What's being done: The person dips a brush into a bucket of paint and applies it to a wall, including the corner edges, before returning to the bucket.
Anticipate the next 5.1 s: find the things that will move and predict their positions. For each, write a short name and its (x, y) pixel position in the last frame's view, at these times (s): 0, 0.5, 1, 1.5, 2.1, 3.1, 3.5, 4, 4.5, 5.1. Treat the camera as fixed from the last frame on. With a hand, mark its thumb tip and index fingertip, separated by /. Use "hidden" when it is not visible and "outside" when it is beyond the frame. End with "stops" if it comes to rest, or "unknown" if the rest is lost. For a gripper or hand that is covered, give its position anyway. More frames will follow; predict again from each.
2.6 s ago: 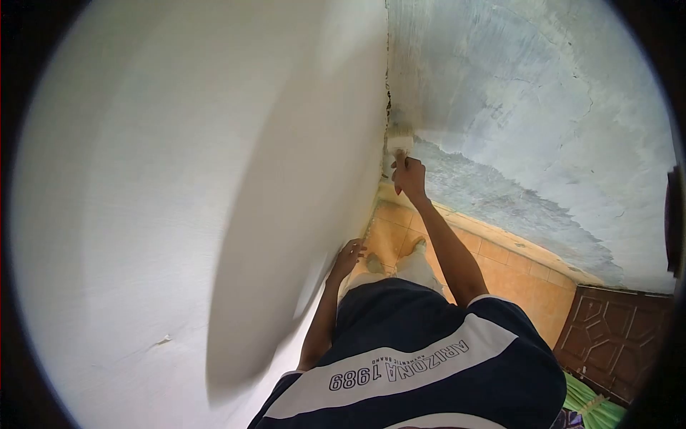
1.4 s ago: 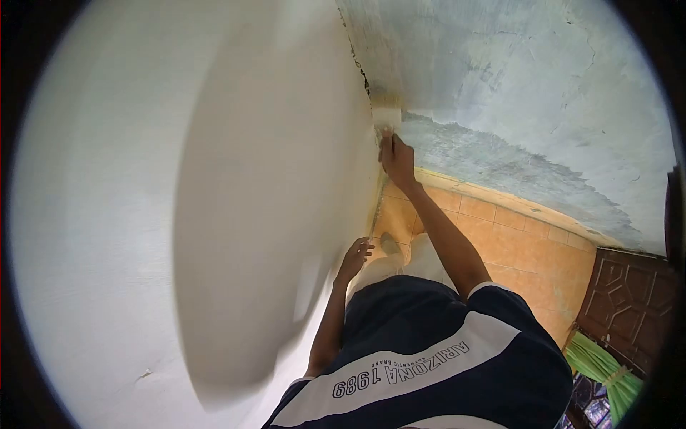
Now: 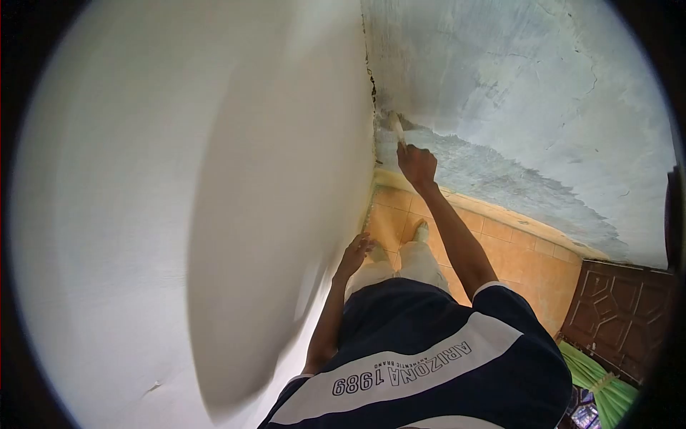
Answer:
wide paintbrush with red-tipped handle: (400, 134) (404, 138) (386, 135) (463, 193) (585, 199) (561, 187) (574, 177) (593, 176) (595, 192) (597, 178)
left hand: (367, 239)/(370, 235) (371, 231)/(374, 227) (384, 234)/(385, 230) (403, 232)/(403, 228) (500, 195)/(490, 176) (525, 173)/(504, 146) (527, 174)/(508, 146) (529, 171)/(507, 145) (528, 165)/(506, 140) (547, 165)/(541, 132)
right hand: (400, 145)/(409, 155) (404, 147)/(412, 159) (377, 139)/(377, 156) (467, 197)/(458, 211) (589, 208)/(572, 213) (564, 196)/(552, 205) (577, 186)/(564, 194) (594, 188)/(581, 190) (595, 202)/(585, 200) (594, 182)/(584, 181)

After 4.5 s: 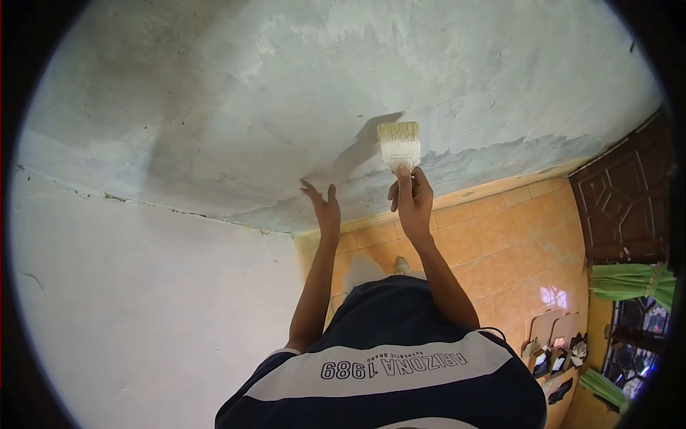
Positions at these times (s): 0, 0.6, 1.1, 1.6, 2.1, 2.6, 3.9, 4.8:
wide paintbrush with red-tipped handle: (401, 157) (370, 149) (362, 144) (359, 139) (383, 153) (363, 141) stops
left hand: (332, 185)/(301, 180) (321, 184)/(286, 166) (329, 185)/(299, 163) stops
right hand: (404, 170)/(395, 177) (360, 161)/(360, 166) (347, 151)/(346, 156) (347, 146)/(342, 151) (375, 160)/(366, 167) (349, 147)/(345, 151) (370, 149)/(362, 172) (370, 149)/(364, 175)

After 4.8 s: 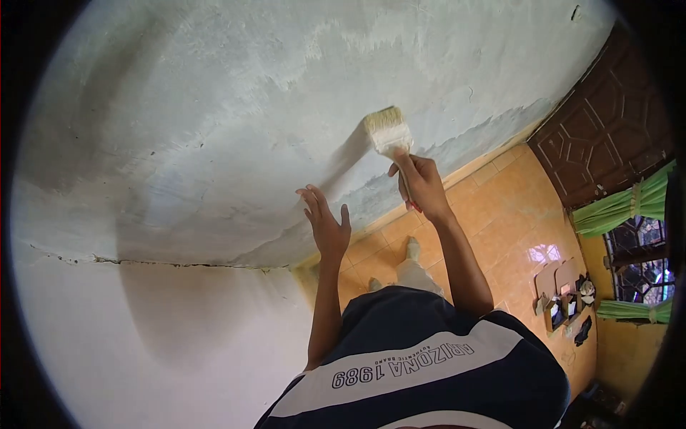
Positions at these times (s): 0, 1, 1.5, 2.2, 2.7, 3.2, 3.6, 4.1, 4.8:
wide paintbrush with red-tipped handle: (394, 144) (398, 150) (401, 152) (392, 151) (403, 156) (398, 139) (405, 137) (396, 159) (392, 163)
right hand: (401, 148)/(394, 175) (406, 156)/(398, 178) (406, 159)/(394, 183) (400, 157)/(395, 182) (411, 159)/(399, 179) (404, 145)/(393, 165) (412, 140)/(401, 157) (400, 165)/(394, 180) (396, 170)/(389, 184)

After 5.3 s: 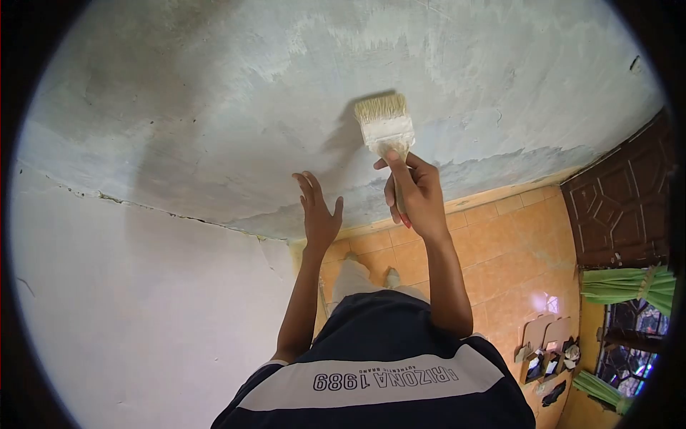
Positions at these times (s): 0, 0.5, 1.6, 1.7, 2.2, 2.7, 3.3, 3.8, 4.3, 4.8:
wide paintbrush with red-tipped handle: (389, 139) (399, 156) (393, 159) (393, 161) (395, 161) (393, 161) (393, 161) (392, 161) (391, 155) (395, 144)
right hand: (391, 151)/(378, 171) (405, 164)/(387, 191) (395, 164)/(388, 192) (395, 165)/(387, 193) (399, 166)/(391, 195) (397, 165)/(390, 194) (397, 166)/(391, 194) (394, 165)/(392, 196) (392, 159)/(390, 188) (400, 149)/(394, 182)

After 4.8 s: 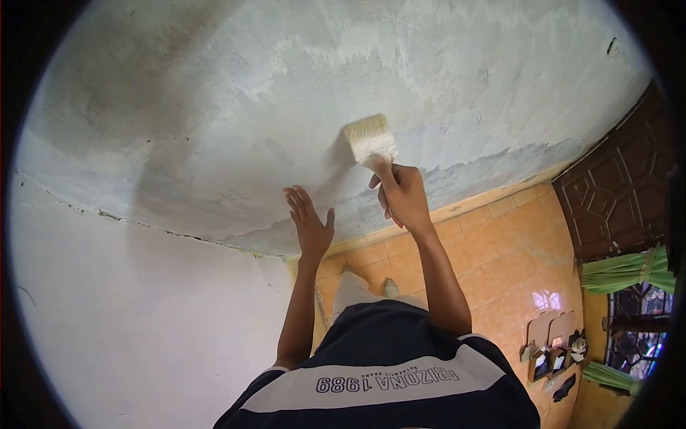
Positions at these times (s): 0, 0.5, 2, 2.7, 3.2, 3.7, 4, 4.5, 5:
wide paintbrush with red-tipped handle: (376, 152) (385, 161) (331, 210) (306, 212) (280, 167) (256, 174) (277, 180) (271, 173) (263, 171)
left hand: (331, 210)/(296, 186) (332, 210)/(296, 186) (313, 233)/(297, 207) (271, 225)/(245, 197) unknown
right hand: (380, 156)/(377, 189) (386, 169)/(383, 198) (339, 225)/(341, 234) (310, 219)/(311, 236) (275, 184)/(284, 199) (257, 192)/(262, 206) (276, 197)/(281, 209) (269, 192)/(276, 208) (252, 186)/(262, 190)

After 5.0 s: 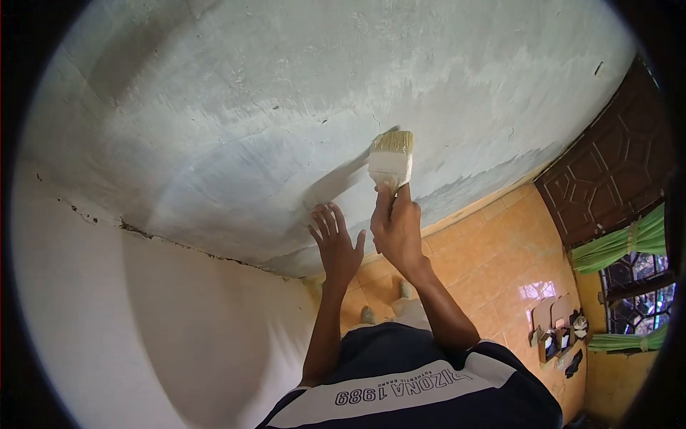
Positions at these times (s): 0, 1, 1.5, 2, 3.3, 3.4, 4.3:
wide paintbrush with red-tipped handle: (390, 172) (403, 201) (419, 154) (399, 197) (408, 176) (406, 194) (424, 189)
right hand: (383, 186)/(381, 192) (409, 207)/(398, 222) (426, 165)/(404, 184) (404, 202)/(396, 218) (412, 184)/(404, 201) (409, 198)/(405, 213) (423, 196)/(411, 213)

